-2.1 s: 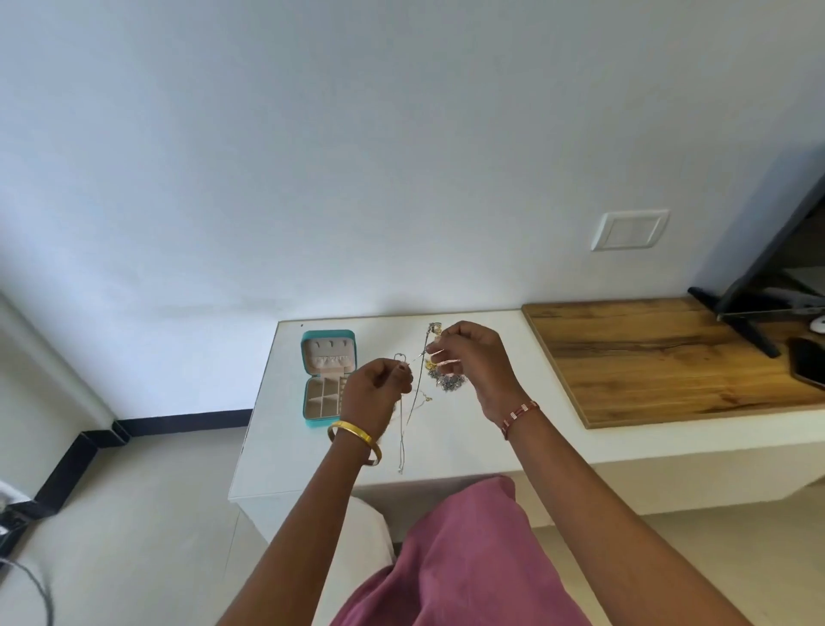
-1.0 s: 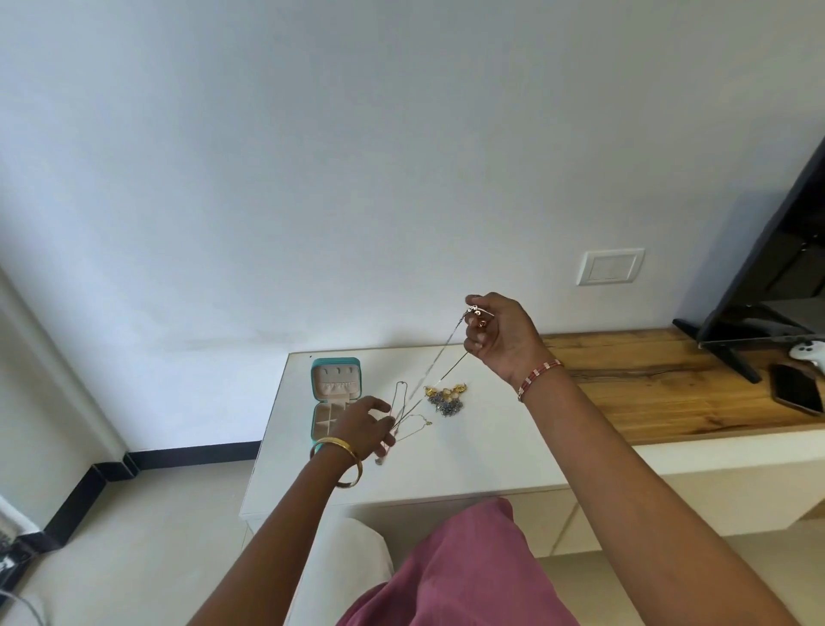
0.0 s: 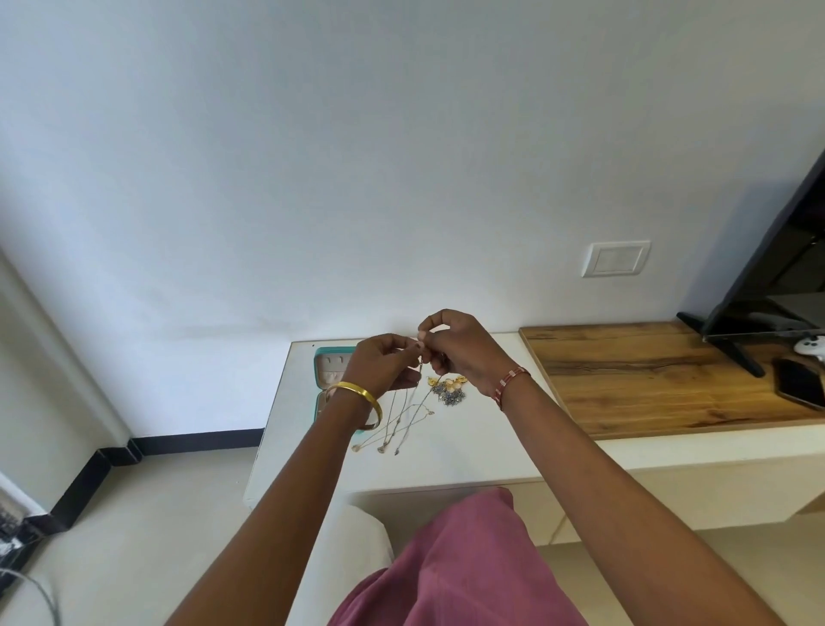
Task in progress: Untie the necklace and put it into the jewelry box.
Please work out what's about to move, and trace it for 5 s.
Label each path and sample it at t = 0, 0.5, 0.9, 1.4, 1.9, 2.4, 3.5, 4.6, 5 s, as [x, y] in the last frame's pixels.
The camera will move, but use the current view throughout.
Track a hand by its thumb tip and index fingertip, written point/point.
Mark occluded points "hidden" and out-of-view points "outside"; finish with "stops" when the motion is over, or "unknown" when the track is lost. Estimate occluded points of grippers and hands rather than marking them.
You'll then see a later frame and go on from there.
gold necklace with wide pendant: [421, 392] [434, 404] [404, 353] [428, 403] [440, 434] [444, 435] [438, 436] [438, 423] [438, 423]
left hand: [421, 345]/[421, 348] [415, 358]/[419, 358] [340, 350]/[345, 349] [366, 422]/[368, 418] [389, 453]/[389, 455] [399, 453]/[398, 456] [379, 447]/[387, 443] [330, 444]/[321, 416] [339, 442]/[324, 416]
right hand: [421, 336]/[421, 333] [420, 342]/[427, 338] [471, 348]/[486, 373] [487, 379]/[482, 381] [489, 415]/[487, 416] [491, 421]/[489, 420] [467, 426]/[465, 429] [371, 436]/[359, 413] [385, 421]/[373, 402]

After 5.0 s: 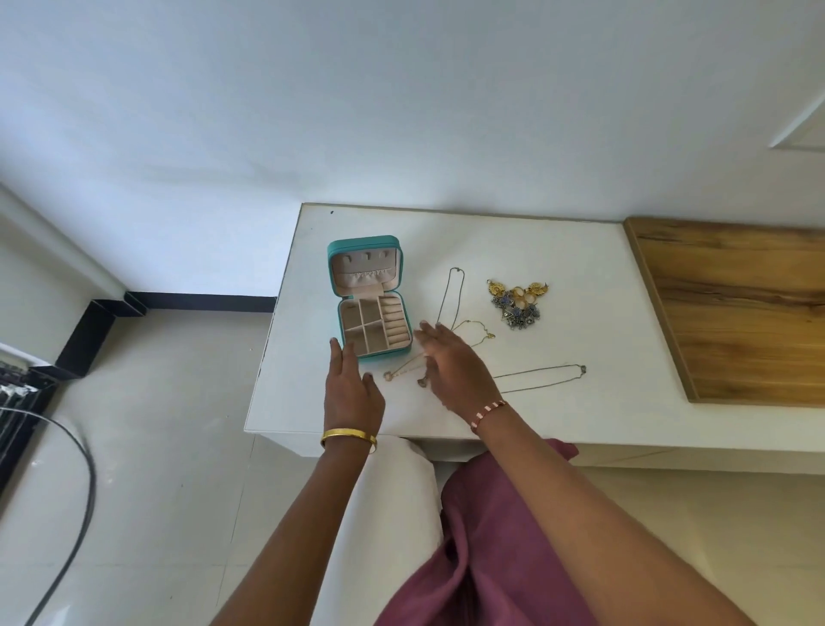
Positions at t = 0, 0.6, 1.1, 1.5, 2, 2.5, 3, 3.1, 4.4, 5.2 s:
gold necklace with wide pendant: [522, 381] [529, 380] [524, 382] [522, 382] [534, 392] [627, 442] [624, 575] [648, 606] outside outside
left hand: [367, 372]/[347, 334] [491, 408]/[496, 377] [490, 415]/[491, 385] [482, 422]/[487, 389] [487, 397]/[491, 369] [539, 364]/[546, 328] [532, 370]/[578, 389] [532, 373]/[560, 381] [556, 400]/[594, 452] [543, 398]/[595, 441]
right hand: [431, 352]/[416, 321] [575, 372]/[580, 363] [590, 381]/[578, 370] [592, 386]/[580, 377] [577, 356]/[572, 361] [570, 318]/[571, 332] [628, 315]/[608, 300] [648, 315]/[623, 294] [606, 418]/[588, 383] [595, 446]/[577, 450]

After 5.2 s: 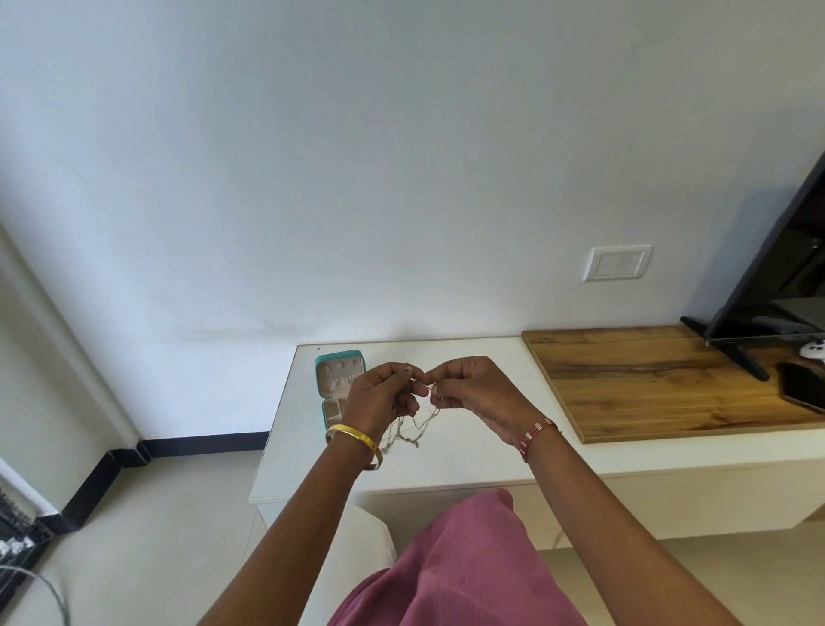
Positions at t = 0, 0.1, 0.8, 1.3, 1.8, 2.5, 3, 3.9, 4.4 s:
gold necklace with wide pendant: [419, 425] [432, 422] [445, 415] [424, 423] [420, 410] [399, 406] [387, 409] [356, 387] [348, 373]
left hand: [408, 371]/[423, 377] [409, 375]/[425, 379] [418, 372]/[431, 373] [418, 385]/[432, 387] [400, 369]/[413, 375] [374, 361]/[379, 375] [365, 374]/[376, 383] [335, 362]/[345, 369] [332, 370]/[338, 374]
right hand: [435, 391]/[419, 385] [438, 389]/[425, 391] [422, 364]/[434, 385] [416, 365]/[434, 389] [416, 359]/[427, 380] [406, 363]/[420, 382] [400, 369]/[394, 377] [361, 361]/[359, 364] [353, 364]/[352, 364]

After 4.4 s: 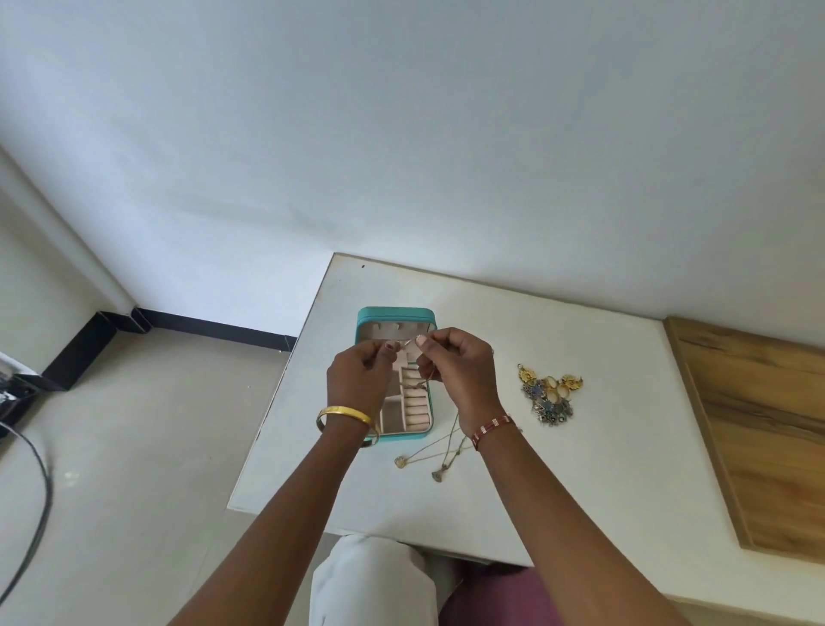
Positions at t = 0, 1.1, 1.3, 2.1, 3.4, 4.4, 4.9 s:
gold necklace with wide pendant: [409, 351] [395, 325] [392, 325] [394, 328] [415, 350] [413, 349] [410, 355]
left hand: [384, 339]/[391, 343] [353, 317]/[357, 297] [353, 319]/[357, 298] stops
right hand: [421, 341]/[419, 339] [404, 321]/[410, 314] [409, 316]/[415, 310] [422, 318]/[426, 315] [441, 363]/[425, 353] [419, 342]/[414, 333] [420, 360]/[419, 350]

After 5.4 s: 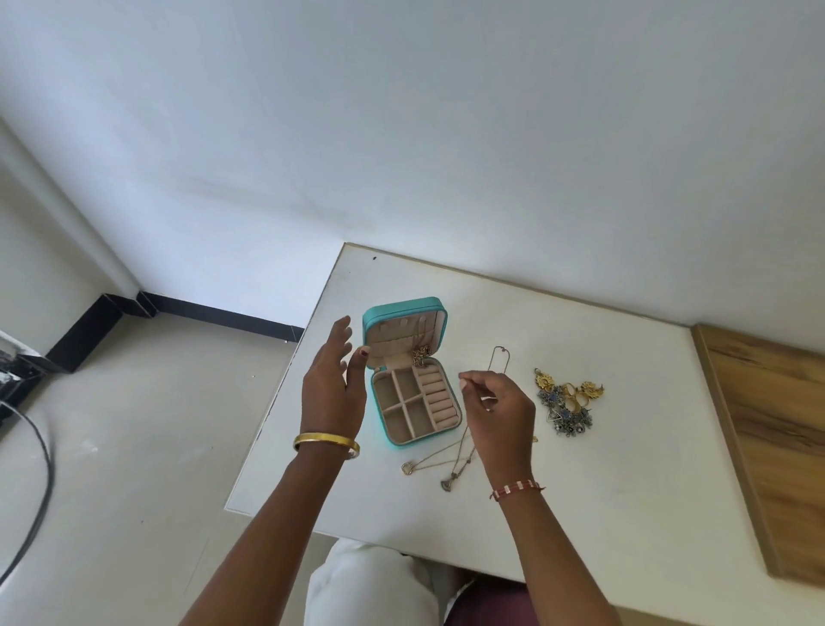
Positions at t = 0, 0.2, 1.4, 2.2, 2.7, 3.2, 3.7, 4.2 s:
thin necklace with silver pendant: [468, 436] [468, 436] [521, 437] [576, 460] outside hidden hidden hidden
left hand: [365, 348]/[348, 311] [371, 381]/[365, 349] [423, 481]/[436, 455] [455, 470]/[470, 450] [529, 436]/[551, 408] [689, 530]/[725, 501] [666, 608]/[696, 595] [620, 596]/outside
right hand: [469, 382]/[463, 373] [500, 424]/[493, 417] [456, 480]/[455, 452] [550, 370]/[537, 378] [716, 304]/[703, 325] outside outside unknown

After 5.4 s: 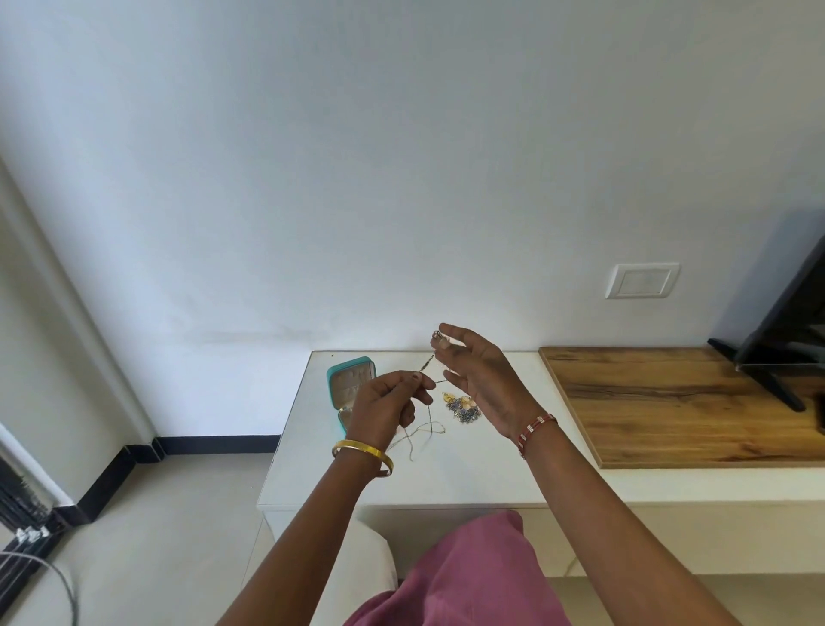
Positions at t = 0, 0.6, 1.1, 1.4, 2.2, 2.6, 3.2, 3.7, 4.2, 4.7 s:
thin necklace with silver pendant: [425, 394] [422, 419] [425, 430] [420, 412] [427, 437] [417, 438] [407, 412] [388, 419] [371, 411] [375, 392]
left hand: [413, 375]/[433, 384] [412, 375]/[429, 383] [405, 381]/[421, 384] [404, 390]/[417, 393] [402, 380]/[423, 398] [383, 373]/[380, 401] [387, 389]/[392, 392] [363, 393]/[373, 394] [349, 397]/[359, 398] [332, 390]/[326, 384]
right hand: [438, 344]/[434, 326] [430, 397]/[415, 388] [422, 400]/[425, 404] [434, 385]/[432, 389] [417, 390]/[419, 400] [409, 379]/[428, 400] [425, 364]/[418, 371] [399, 386]/[393, 394] [374, 381]/[371, 383] [362, 373]/[361, 375]

